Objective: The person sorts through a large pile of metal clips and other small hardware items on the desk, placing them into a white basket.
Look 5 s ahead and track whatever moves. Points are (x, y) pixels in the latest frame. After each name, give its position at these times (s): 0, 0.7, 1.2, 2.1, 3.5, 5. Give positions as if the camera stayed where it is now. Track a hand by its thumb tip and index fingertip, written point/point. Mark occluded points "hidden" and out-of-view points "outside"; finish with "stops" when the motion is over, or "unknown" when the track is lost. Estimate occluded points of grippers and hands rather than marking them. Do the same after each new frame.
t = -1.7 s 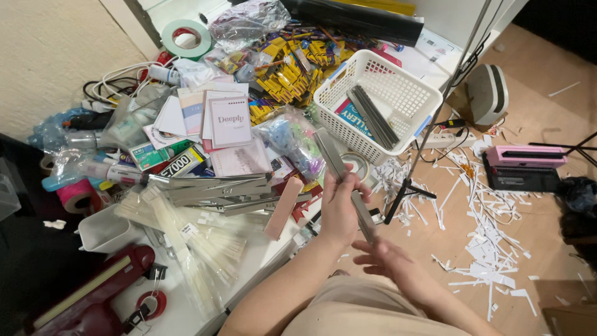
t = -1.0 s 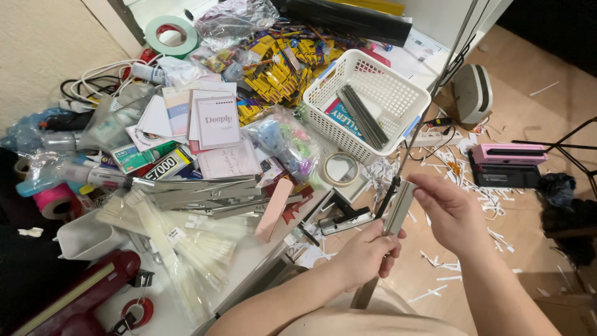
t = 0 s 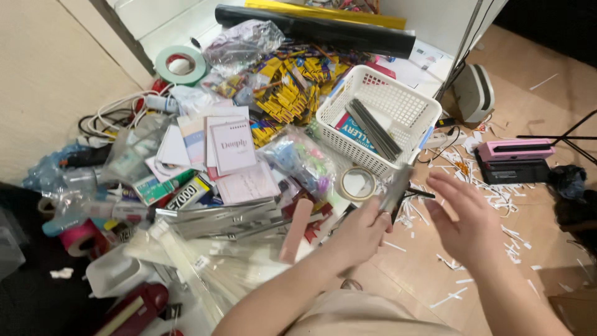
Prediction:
long silver metal clips (bunch): (384, 213) (352, 165) (372, 157) (374, 132) (372, 122) (368, 122)
left hand: (386, 217)/(386, 218) (372, 181)/(380, 174) (347, 136)/(347, 113) (344, 143)/(345, 132) (340, 141)/(344, 132) (338, 147)/(343, 135)
right hand: (428, 201)/(428, 181) (383, 180)/(385, 178) (382, 141)/(385, 144) (373, 148)/(376, 150) (365, 129)/(363, 122) (363, 134)/(377, 121)

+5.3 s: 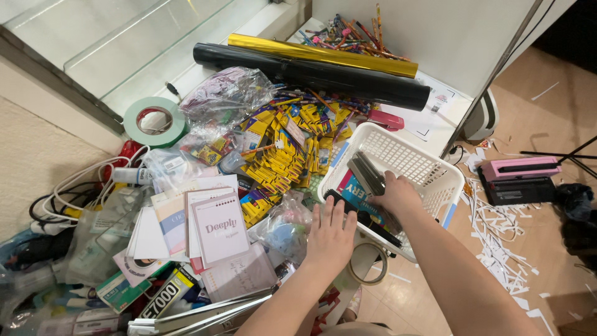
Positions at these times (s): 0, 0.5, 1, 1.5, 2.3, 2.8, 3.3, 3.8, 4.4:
long silver metal clips (bunch): hidden hidden (226, 302) (226, 300) (221, 296) outside (414, 328) (452, 318) (473, 330)
left hand: (349, 229)/(352, 213) (280, 251)/(274, 236) (236, 315)/(242, 295) (238, 296)/(244, 290) (229, 303)/(239, 292) outside outside/(424, 318) (474, 324)/(472, 321) (484, 329)/(471, 318)
right hand: (369, 200)/(387, 176) (385, 203)/(386, 187) (373, 256)/(368, 246) (361, 295)/(356, 284) (345, 311)/(338, 302) outside outside/(407, 331) outside/(474, 335) outside

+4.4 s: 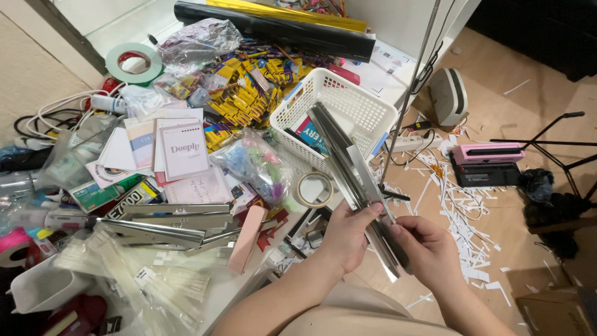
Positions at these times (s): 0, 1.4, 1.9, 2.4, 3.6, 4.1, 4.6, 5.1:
long silver metal clips (bunch): (371, 210) (381, 201) (383, 201) (388, 206) (386, 204) (378, 197) (380, 203) (381, 201)
left hand: (378, 206)/(371, 201) (390, 209)/(384, 198) (391, 206)/(392, 193) (389, 209)/(389, 205) (392, 204)/(386, 198) (378, 201)/(380, 185) (391, 206)/(386, 201) (385, 213)/(391, 197)
right hand: (395, 227)/(392, 227) (394, 228)/(398, 205) (414, 218)/(415, 201) (401, 229)/(400, 212) (399, 237)/(401, 222) (412, 232)/(409, 225) (400, 232)/(399, 221) (409, 228)/(406, 213)

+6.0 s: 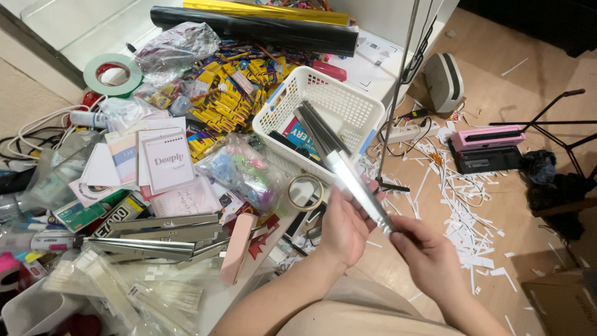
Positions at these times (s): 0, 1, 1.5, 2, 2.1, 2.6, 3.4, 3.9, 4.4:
long silver metal clips (bunch): (368, 201) (362, 204) (362, 208) (362, 207) (361, 211) (388, 240) (384, 248) (332, 201) (281, 197)
left hand: (339, 188)/(363, 183) (359, 202)/(364, 180) (362, 216)/(364, 185) (362, 207)/(369, 190) (360, 203)/(368, 188) (392, 225)/(403, 219) (386, 232)/(388, 227) (323, 198)/(322, 198) (275, 195)/(270, 203)
right hand: (395, 236)/(389, 221) (380, 233)/(381, 226) (386, 231)/(386, 230) (384, 237)/(389, 227) (382, 239)/(384, 226) (415, 192)/(405, 168) (400, 208)/(392, 181) (353, 231)/(356, 216) (299, 214)/(301, 203)

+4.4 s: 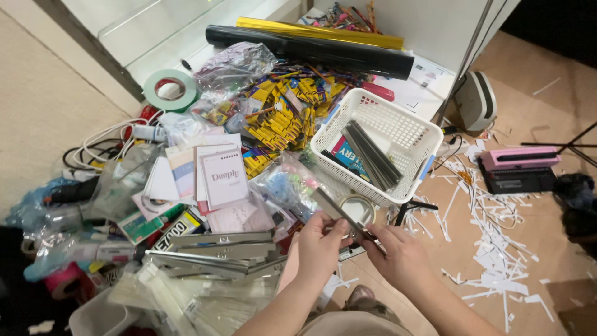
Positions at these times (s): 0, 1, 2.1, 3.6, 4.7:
long silver metal clips (bunch): (350, 222) (370, 166) (372, 161) (368, 155) (369, 155)
left hand: (345, 220)/(340, 228) (366, 184)/(360, 177) (367, 186)/(360, 177) (271, 233)/(276, 229) (241, 264)/(248, 244)
right hand: (367, 240)/(369, 229) (368, 166)/(369, 170) (372, 167)/(375, 173) (357, 156)/(364, 154) (406, 226)/(406, 227)

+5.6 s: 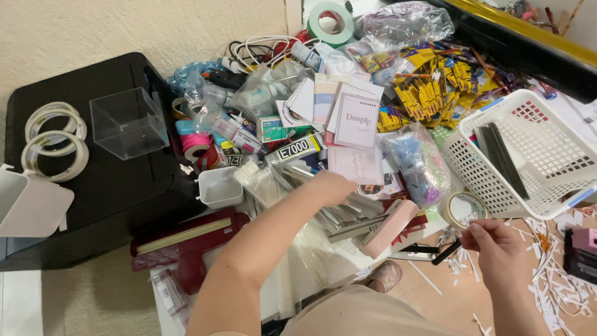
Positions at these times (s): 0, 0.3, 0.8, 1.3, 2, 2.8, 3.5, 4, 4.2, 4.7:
bundle of shiny metal clip bars: (326, 191) (340, 162) (374, 165) (386, 199) (374, 201) (328, 104) (328, 110) (333, 112) stops
long steel clip bar: hidden hidden hidden hidden (398, 195) (439, 208) (465, 215) (488, 218) (499, 222) (545, 224)
left hand: (343, 197)/(346, 194) (350, 166)/(354, 167) (388, 139)/(383, 133) (400, 174)/(391, 166) (382, 177)/(378, 168) (345, 104)/(342, 87) (366, 118)/(362, 86) (497, 220)/(487, 206) (505, 225)/(509, 213) (552, 234)/(559, 221)
right hand: (475, 225)/(471, 224) (467, 226)/(463, 226) (424, 219)/(415, 220) (395, 228)/(384, 219) (399, 212)/(393, 216) (440, 228)/(431, 229) (466, 238)/(454, 238) (483, 246)/(471, 233) (501, 254)/(498, 248) (545, 270)/(541, 258)

